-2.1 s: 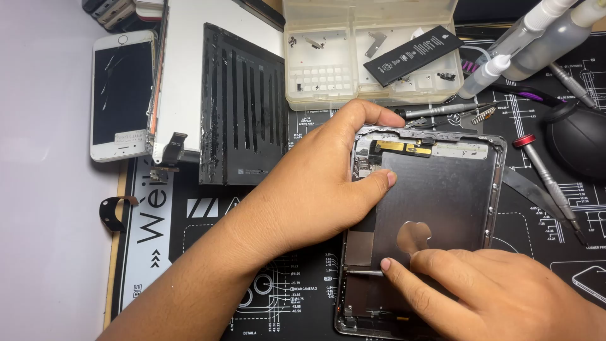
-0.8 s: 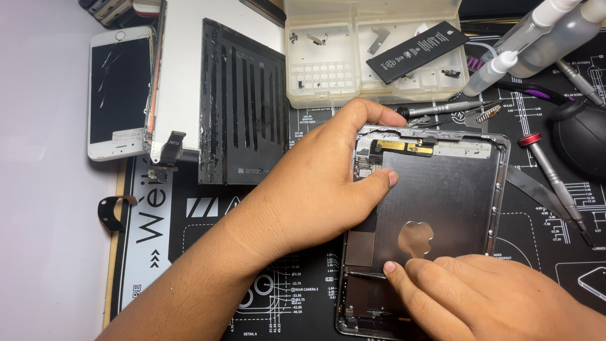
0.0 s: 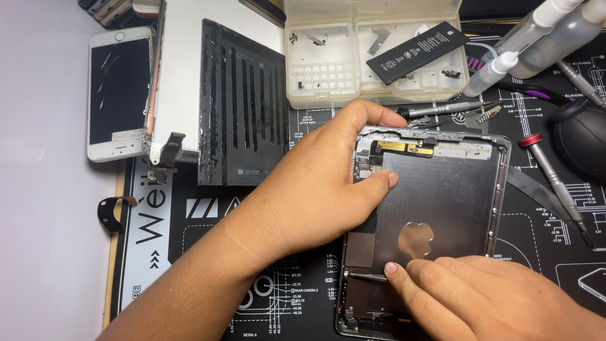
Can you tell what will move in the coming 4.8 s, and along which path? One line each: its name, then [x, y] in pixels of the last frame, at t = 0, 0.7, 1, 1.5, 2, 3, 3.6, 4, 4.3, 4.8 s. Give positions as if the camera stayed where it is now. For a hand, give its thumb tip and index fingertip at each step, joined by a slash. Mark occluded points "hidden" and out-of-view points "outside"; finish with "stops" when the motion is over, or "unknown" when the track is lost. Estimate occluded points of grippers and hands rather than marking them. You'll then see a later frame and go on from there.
black tweezers: [402, 281] [404, 281] [405, 281] [411, 283] [431, 301] [433, 290] [447, 301] [417, 290] [412, 292] [411, 290]
left hand: [389, 178]/[399, 128] [390, 177]/[398, 129] [391, 179]/[398, 128] [390, 178]/[401, 129] [397, 183]/[406, 130] stops
right hand: [425, 311]/[400, 270] [427, 310]/[401, 268] [426, 310]/[402, 268] [418, 310]/[409, 263] [393, 306]/[376, 294] [383, 305]/[361, 289] [408, 309]/[387, 275] [415, 297]/[420, 283] [406, 302]/[418, 292] [406, 306]/[441, 308]

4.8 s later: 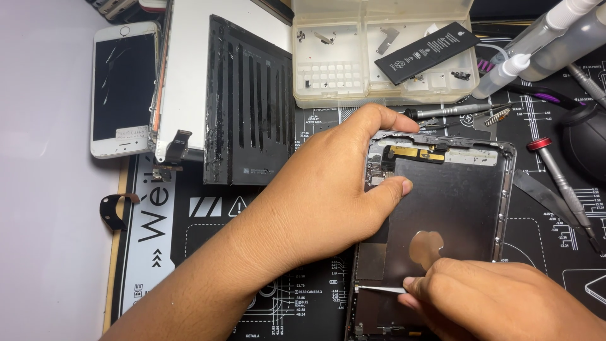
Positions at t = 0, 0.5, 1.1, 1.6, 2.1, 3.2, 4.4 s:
right hand: [410, 308]/[445, 311] [412, 315]/[443, 313] [408, 307]/[445, 313] [413, 305]/[430, 298] [412, 310]/[437, 306] [413, 310]/[452, 314] [409, 308]/[451, 311]

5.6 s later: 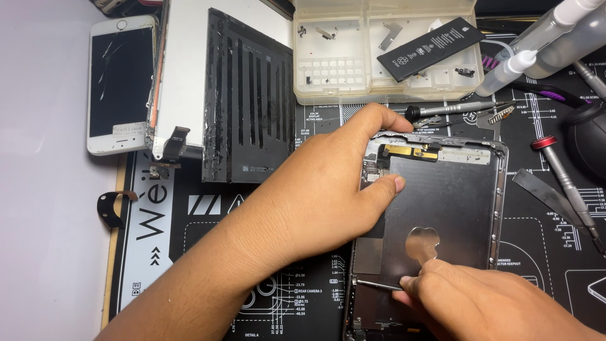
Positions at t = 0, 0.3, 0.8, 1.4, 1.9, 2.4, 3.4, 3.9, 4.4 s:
left hand: [397, 183]/[407, 135] [369, 248]/[402, 127] [352, 257]/[391, 127] [350, 275]/[386, 116] [355, 278]/[387, 116] [353, 275]/[388, 118] [347, 259]/[391, 120] [343, 250]/[388, 121] [346, 249]/[387, 121]
right hand: [408, 315]/[437, 313] [404, 312]/[440, 314] [401, 314]/[436, 315] [406, 316]/[431, 315] [403, 315]/[435, 316] [409, 319]/[423, 306] [422, 312]/[412, 280] [423, 313]/[415, 281] [429, 313]/[410, 275]

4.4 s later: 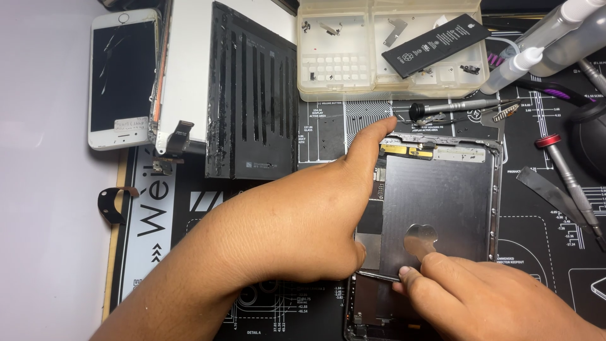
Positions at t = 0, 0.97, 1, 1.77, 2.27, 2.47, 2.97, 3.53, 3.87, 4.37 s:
opened iPad rear housing: [424, 238] [424, 239] [424, 239] [443, 248] [372, 292] [369, 292] [383, 282] [376, 279] [366, 268] [366, 268]
black tweezers: [408, 282] [409, 280] [409, 280] hidden hidden hidden [515, 193] [573, 161] [518, 202] [482, 216]
left hand: [350, 248]/[392, 120] [349, 248]/[391, 119] [349, 248]/[391, 118] [360, 231]/[418, 115] [375, 222]/[416, 177] [374, 226]/[413, 210] [388, 214]/[425, 199] [403, 229]/[403, 212] [401, 221]/[383, 192] [399, 221]/[378, 195]
right hand: [431, 312]/[412, 275] [419, 318]/[414, 278] [419, 319]/[414, 278] [518, 275]/[514, 238] outside/[588, 199] [571, 159]/[575, 194] [474, 206]/[484, 204] [552, 166]/[532, 166] [458, 247]/[512, 235] [452, 254]/[492, 249]

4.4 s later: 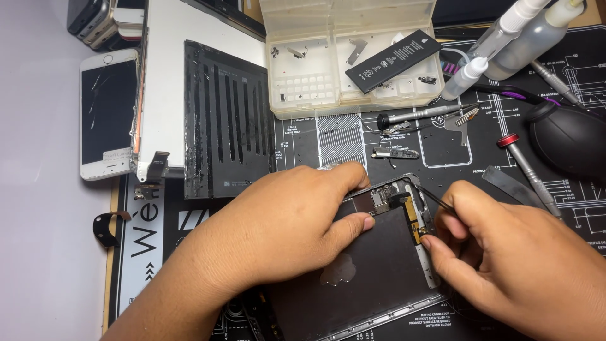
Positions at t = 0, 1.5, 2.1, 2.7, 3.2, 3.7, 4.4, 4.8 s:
opened iPad rear housing: [342, 268] [329, 273] [327, 274] [309, 292] [320, 276] [340, 275] [340, 280] [340, 280]
black tweezers: [453, 211] [544, 152] [573, 164] stops
red-capped silver screwdriver: [536, 183] [536, 183] [504, 182] [534, 157] hidden hidden outside outside
left hand: [369, 222]/[352, 199] [361, 228]/[343, 215] [358, 229]/[334, 222] [338, 244]/[311, 223] [357, 232]/[327, 207] [367, 229]/[345, 209] [329, 176]/[314, 181] [308, 182]/[296, 189]
right hand: [430, 250]/[465, 242] [531, 176]/[533, 175] [498, 190]/[522, 195] [512, 177]/[517, 177] [521, 188]/[546, 166] [592, 158]/[594, 125] [604, 151]/[604, 102] outside

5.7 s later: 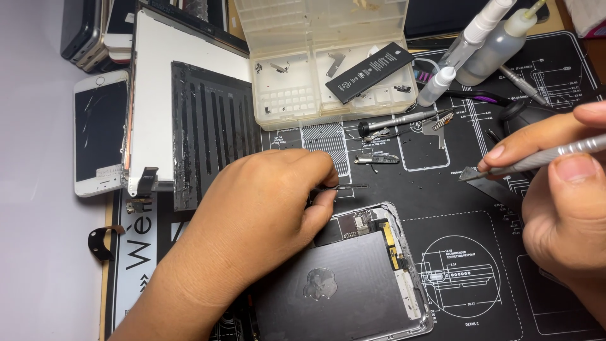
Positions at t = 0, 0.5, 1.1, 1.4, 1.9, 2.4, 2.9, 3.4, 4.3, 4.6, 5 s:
opened iPad rear housing: [324, 283] [324, 283] [324, 283] [324, 283] [324, 283] [324, 283] [324, 284] [343, 284] [366, 287] [359, 293] [354, 291]
red-capped silver screwdriver: [554, 154] [529, 144] [485, 184] [445, 211] [451, 214] [444, 211] [430, 278] [417, 336] [456, 226] [452, 218] [433, 206]
small black and silver component: [341, 189] [365, 210] [386, 222] [392, 215] [395, 232] [388, 224] [371, 221] [369, 219] [357, 230] [347, 227] [343, 228]
left hand: [326, 193]/[316, 191] [347, 206]/[341, 210] [373, 213]/[385, 205] [379, 210]/[391, 202] [378, 224]/[390, 216] [374, 215]/[367, 213] [359, 203]/[343, 209] [350, 205]/[342, 207] [333, 216]/[333, 214] [319, 219]/[318, 218] [318, 211]/[313, 214]
right hand: [571, 162]/[573, 107] [511, 164]/[516, 119] [456, 200]/[439, 179] [407, 223]/[406, 216] [405, 242]/[415, 257] [399, 229]/[407, 250] outside/[387, 335] [435, 328]/[456, 320] [449, 266]/[483, 252] [443, 246]/[473, 244] [419, 226]/[456, 229]

